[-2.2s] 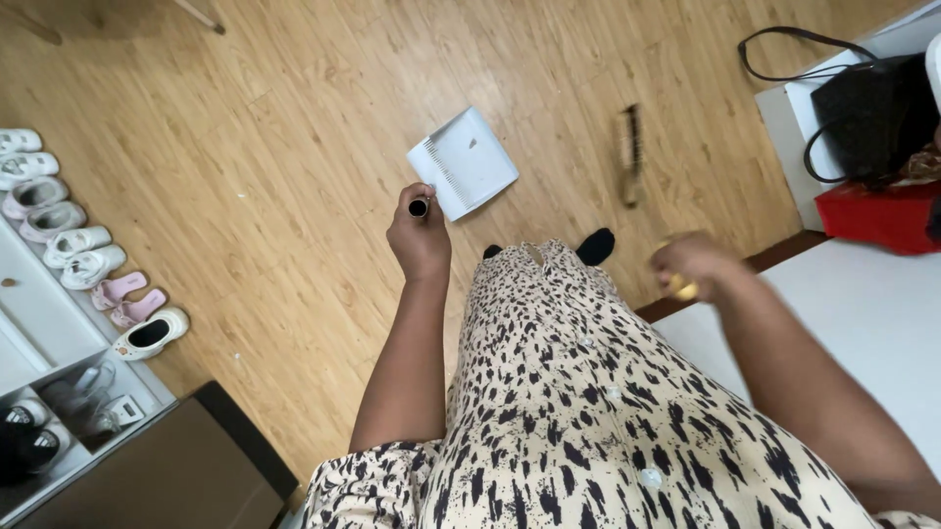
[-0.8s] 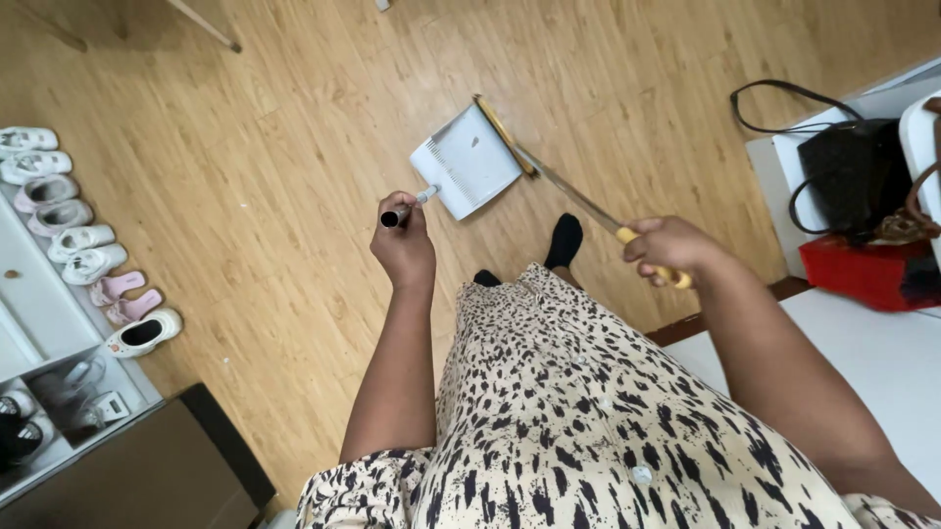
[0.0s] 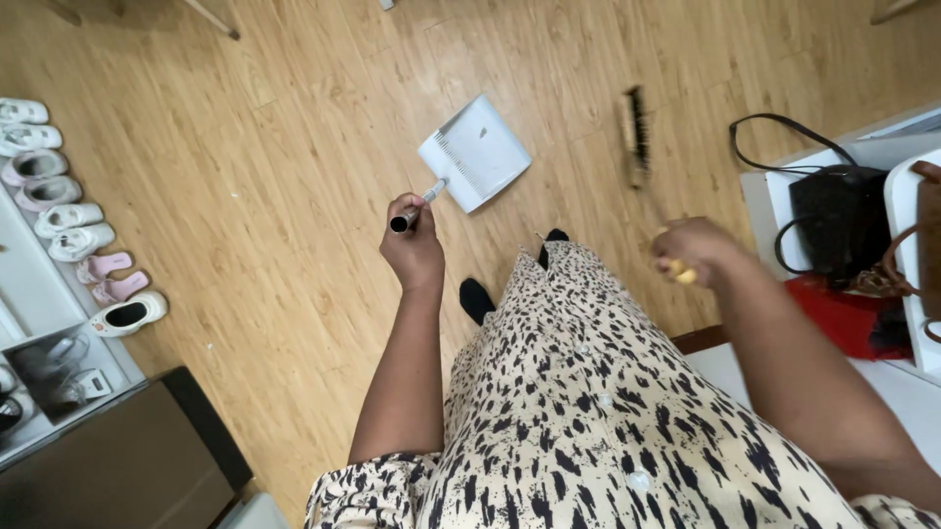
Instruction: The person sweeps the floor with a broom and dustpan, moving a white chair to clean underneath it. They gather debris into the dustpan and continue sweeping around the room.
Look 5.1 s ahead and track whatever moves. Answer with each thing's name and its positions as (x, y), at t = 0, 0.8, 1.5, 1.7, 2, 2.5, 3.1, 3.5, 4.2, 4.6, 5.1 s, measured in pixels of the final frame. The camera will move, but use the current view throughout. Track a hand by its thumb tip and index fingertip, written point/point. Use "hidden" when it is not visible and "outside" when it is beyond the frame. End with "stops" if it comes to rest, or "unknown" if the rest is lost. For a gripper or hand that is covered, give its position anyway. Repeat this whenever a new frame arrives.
yellow broom with black bristles: (645, 184) (779, 70) (629, 69) (591, 62) (668, 16) (726, 38) (620, 9) (535, 59) (512, 127) (475, 203) (394, 220)
white long-handled dustpan: (472, 154) (517, 102) (501, 73) (481, 78) (475, 77) (485, 56) (478, 46) (463, 76) (340, 234) (312, 278) (300, 295)
left hand: (425, 206)/(421, 202) (458, 161)/(453, 155) (442, 151)/(436, 146) (431, 152)/(424, 146) (427, 156)/(420, 149) (433, 149)/(425, 144) (438, 141)/(431, 136) (423, 185)/(414, 181) (320, 305)/(309, 304) (304, 342)/(297, 342) (301, 344)/(289, 343)
right hand: (657, 248)/(662, 232) (773, 149)/(780, 141) (638, 157)/(636, 146) (635, 137)/(629, 121) (711, 111)/(710, 94) (712, 108)/(714, 104) (625, 105)/(634, 81) (584, 150)/(577, 117) (602, 191)/(585, 160) (504, 273)/(515, 273) (475, 280)/(471, 248)

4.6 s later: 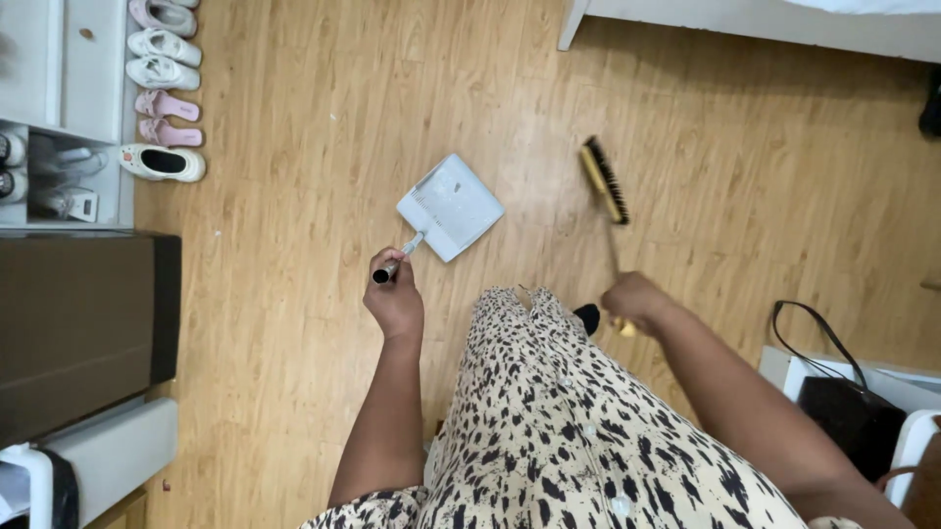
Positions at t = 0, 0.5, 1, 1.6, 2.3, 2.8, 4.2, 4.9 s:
yellow broom with black bristles: (609, 228) (550, 201) (539, 264) (553, 172) (489, 199) (663, 153) (540, 78) (504, 107)
white long-handled dustpan: (448, 209) (427, 217) (422, 216) (419, 221) (423, 219) (435, 190) (441, 119) (439, 134)
left hand: (405, 260)/(402, 256) (389, 261)/(383, 254) (381, 261)/(378, 252) (385, 261)/(382, 253) (378, 253)/(374, 244) (374, 213)/(367, 206) (403, 152)/(400, 142) (417, 172)/(415, 163)
right hand: (600, 300)/(606, 305) (600, 289)/(600, 262) (540, 321)/(545, 328) (604, 273)/(606, 251) (545, 270)/(549, 248) (651, 218)/(650, 222) (616, 117)/(609, 113) (580, 137)/(571, 133)

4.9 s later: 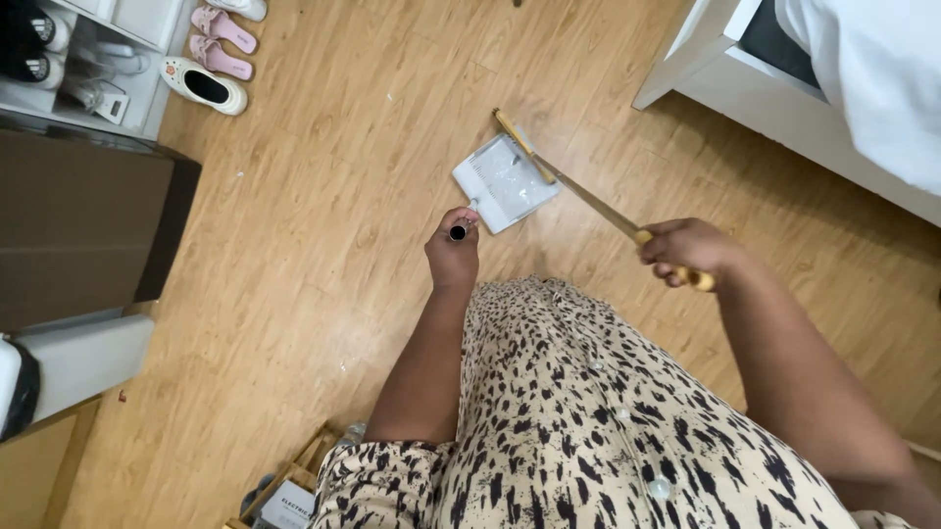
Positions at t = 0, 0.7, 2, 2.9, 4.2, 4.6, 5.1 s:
yellow broom with black bristles: (579, 191) (625, 157) (495, 157) (509, 86) (500, 101) outside (559, 23)
white long-handled dustpan: (503, 184) (466, 172) (417, 155) stops
left hand: (473, 224)/(474, 216) (384, 190)/(381, 185) (299, 156)/(292, 145) (344, 203)/(323, 197) (433, 101)/(432, 99) (599, 42)/(581, 34) (621, 41)/(582, 50)
right hand: (644, 253)/(636, 238) (652, 210)/(653, 217) (494, 213)/(497, 220) (508, 150)/(517, 153) (499, 147)/(501, 162) (553, 91)/(549, 102) (585, 86)/(584, 100)

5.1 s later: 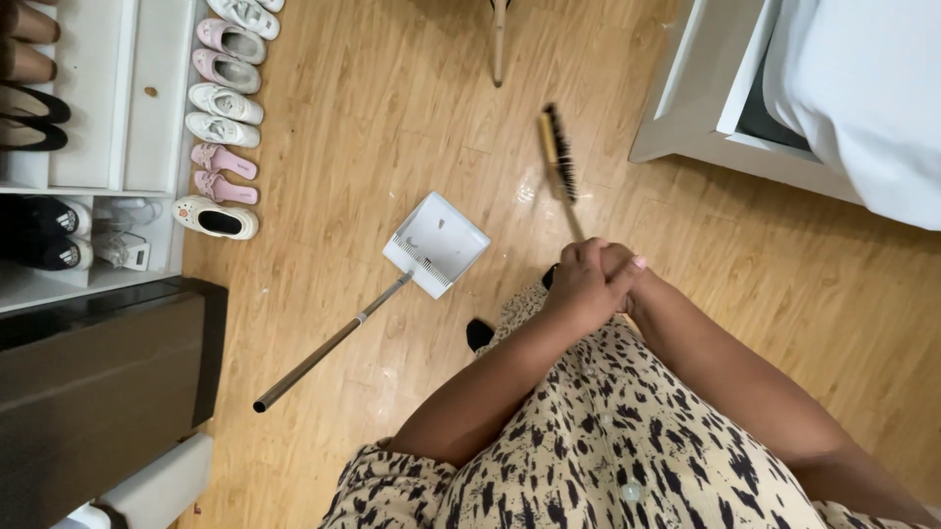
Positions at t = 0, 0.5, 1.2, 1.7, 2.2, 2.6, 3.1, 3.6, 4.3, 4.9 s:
yellow broom with black bristles: (568, 206) (561, 160) (611, 133) (539, 90) (574, 61) outside outside (564, 60) outside outside
left hand: (640, 261)/(597, 239) (690, 247)/(636, 213) (687, 197)/(632, 179) (662, 100)/(625, 101) (714, 80)/(686, 99) (754, 47)/(728, 39) (734, 33)/(688, 8) (689, 20)/(658, 74) outside/(738, 1) outside
right hand: (600, 247)/(600, 254) (617, 224)/(613, 231) (608, 213)/(604, 219) (607, 132)/(592, 145) (646, 108)/(630, 122) (703, 79)/(687, 89) (674, 64)/(665, 81) (620, 132)/(622, 148) (748, 17)/(724, 45) outside

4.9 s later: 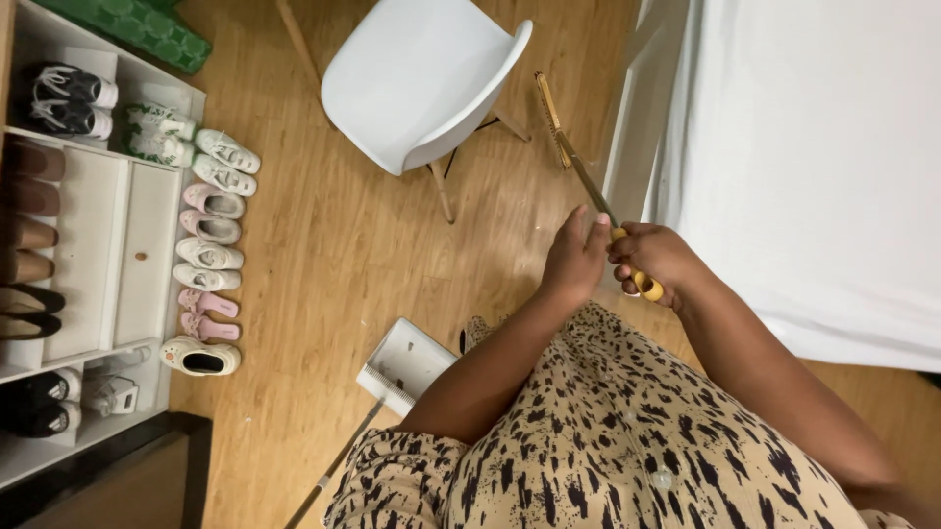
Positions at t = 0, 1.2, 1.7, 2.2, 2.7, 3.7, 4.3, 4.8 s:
yellow broom with black bristles: (581, 172) (521, 121) (508, 105) (526, 122) (518, 166) (421, 245) (383, 232) (377, 222)
white chair with wooden legs: (419, 88) (419, 88) (438, 93) (444, 99) (451, 115) (368, 175) (322, 201) (323, 200)
left hand: (605, 219)/(582, 206) (448, 151)/(460, 157) (446, 126)/(464, 136) (450, 133)/(466, 138) (444, 173)/(443, 172) (356, 257)/(356, 253) (302, 286)/(310, 279) (326, 261)/(330, 253)
right hand: (616, 246)/(614, 232) (533, 143)/(535, 141) (508, 86)/(509, 102) (484, 88)/(501, 101) (480, 147)/(490, 152) (378, 226)/(396, 233) (333, 216)/(347, 222) (335, 214)/(344, 217)

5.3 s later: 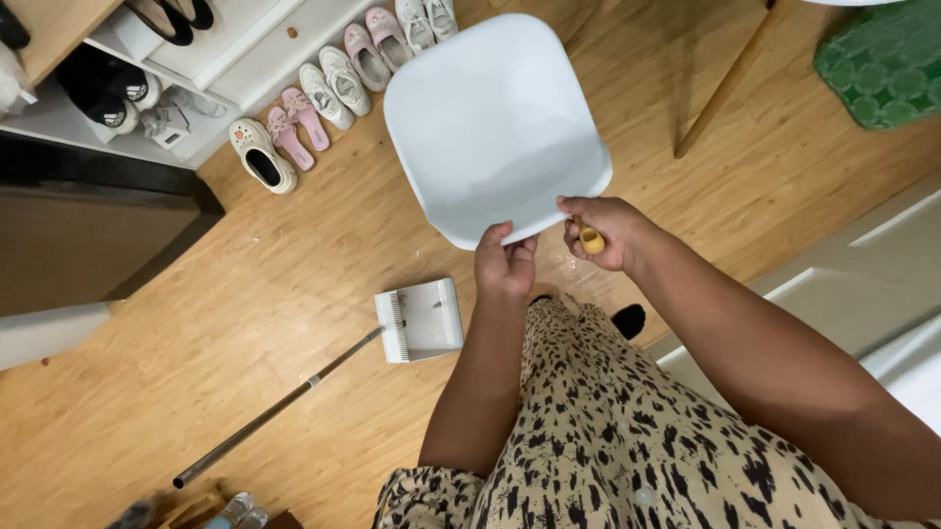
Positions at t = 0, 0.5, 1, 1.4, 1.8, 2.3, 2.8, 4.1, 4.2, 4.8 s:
yellow broom with black bristles: (590, 238) (546, 177) (557, 133) (634, 183) (791, 257) (848, 276) (723, 284) outside outside (901, 234)
white chair with wooden legs: (496, 132) (466, 98) (455, 84) (456, 70) stops
left hand: (507, 225)/(503, 211) (469, 172)/(463, 158) (457, 143)/(449, 132) (512, 172)/(543, 178) (688, 202)/(678, 215) (708, 245)/(688, 244) (693, 257)/(688, 254) (820, 247)/(802, 247) (831, 252)/(809, 250) (838, 252)/(820, 250)
right hand: (560, 199)/(565, 206) (518, 141)/(524, 146) (548, 153)/(559, 133) (683, 278)/(679, 256) (840, 365)/(828, 341) (829, 328)/(812, 329) (756, 347)/(735, 342) outside outside (914, 306)/(884, 294)

